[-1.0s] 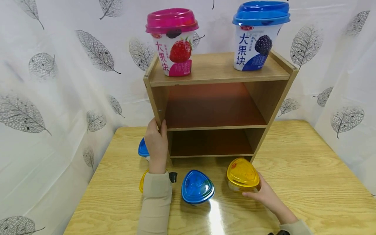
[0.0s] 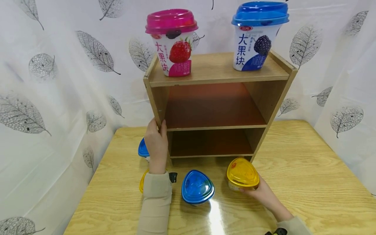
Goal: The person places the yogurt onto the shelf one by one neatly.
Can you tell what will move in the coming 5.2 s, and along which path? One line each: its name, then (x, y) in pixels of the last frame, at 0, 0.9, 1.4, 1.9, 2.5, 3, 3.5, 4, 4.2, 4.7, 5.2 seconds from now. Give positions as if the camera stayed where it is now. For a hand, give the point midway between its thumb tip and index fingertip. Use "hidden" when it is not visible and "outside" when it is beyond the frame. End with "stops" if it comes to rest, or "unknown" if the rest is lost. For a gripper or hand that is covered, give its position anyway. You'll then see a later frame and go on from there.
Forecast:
yellow-lidded mango yogurt cup: (242, 174) (243, 166) (242, 153) (228, 133) (206, 116) (194, 112) (189, 109) (185, 108) (184, 107) (181, 106) (181, 106)
right hand: (242, 181) (243, 175) (240, 162) (227, 144) (207, 123) (197, 117) (195, 111) (190, 108) (189, 108) (186, 105) (221, 105)

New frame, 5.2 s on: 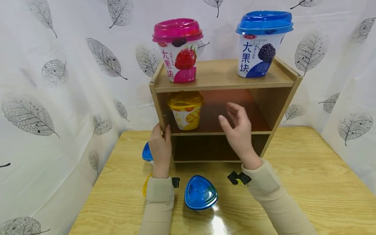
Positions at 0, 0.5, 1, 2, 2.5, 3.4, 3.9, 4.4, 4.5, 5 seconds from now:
blue-lidded blackberry yogurt cup: (201, 194) (201, 194) (201, 194) (201, 194) (202, 194) (202, 189) (204, 188) (206, 185) stops
left hand: (165, 124) (165, 124) (167, 126) (192, 179) (201, 191) (201, 187) (203, 186) (198, 185) (201, 183) (214, 176)
right hand: (225, 110) (282, 110) (271, 115) stops

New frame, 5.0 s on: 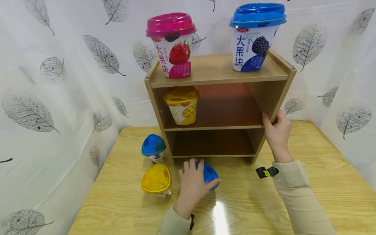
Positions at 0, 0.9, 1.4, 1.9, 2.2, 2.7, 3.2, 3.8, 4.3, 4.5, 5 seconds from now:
blue-lidded blackberry yogurt cup: (203, 178) (200, 181) (199, 180) (199, 180) (199, 179) (198, 179) (198, 179) (198, 178) (200, 178) (202, 177) (209, 172)
left hand: (211, 170) (209, 175) (203, 175) (201, 175) (199, 175) (194, 177) (192, 183) (195, 182) (196, 182) (198, 181) (205, 176)

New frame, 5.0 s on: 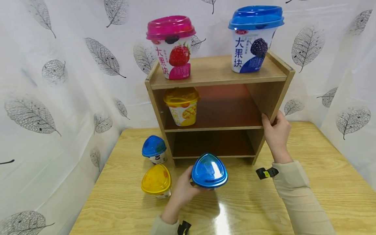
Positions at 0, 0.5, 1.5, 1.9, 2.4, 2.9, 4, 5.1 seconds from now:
blue-lidded blackberry yogurt cup: (209, 172) (220, 161) (238, 117) (241, 109) (243, 105) stops
left hand: (205, 177) (217, 165) (235, 123) (234, 114) (238, 107) (237, 104) (159, 168) (168, 176)

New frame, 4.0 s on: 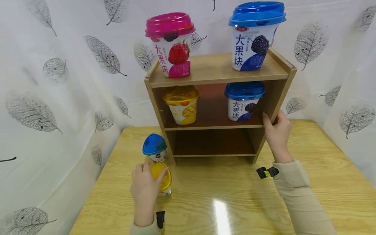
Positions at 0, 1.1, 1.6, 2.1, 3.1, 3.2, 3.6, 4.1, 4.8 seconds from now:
left hand: (159, 166) (169, 174) (169, 171) (169, 172) (153, 176) (152, 176) (151, 177) (154, 179) (158, 180)

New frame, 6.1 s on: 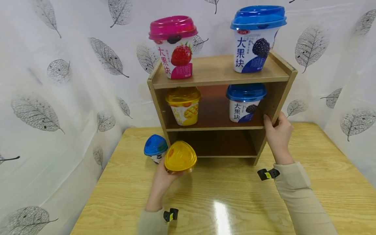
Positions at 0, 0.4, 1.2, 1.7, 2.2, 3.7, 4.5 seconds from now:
yellow-lidded mango yogurt cup: (180, 157) (187, 147) (186, 144) stops
blue-lidded blackberry yogurt cup: (157, 149) (157, 149) (157, 149) (157, 149) (157, 149) (155, 161) (155, 162)
left hand: (179, 160) (184, 151) (184, 156) (183, 153) (172, 162) (159, 149) (157, 150)

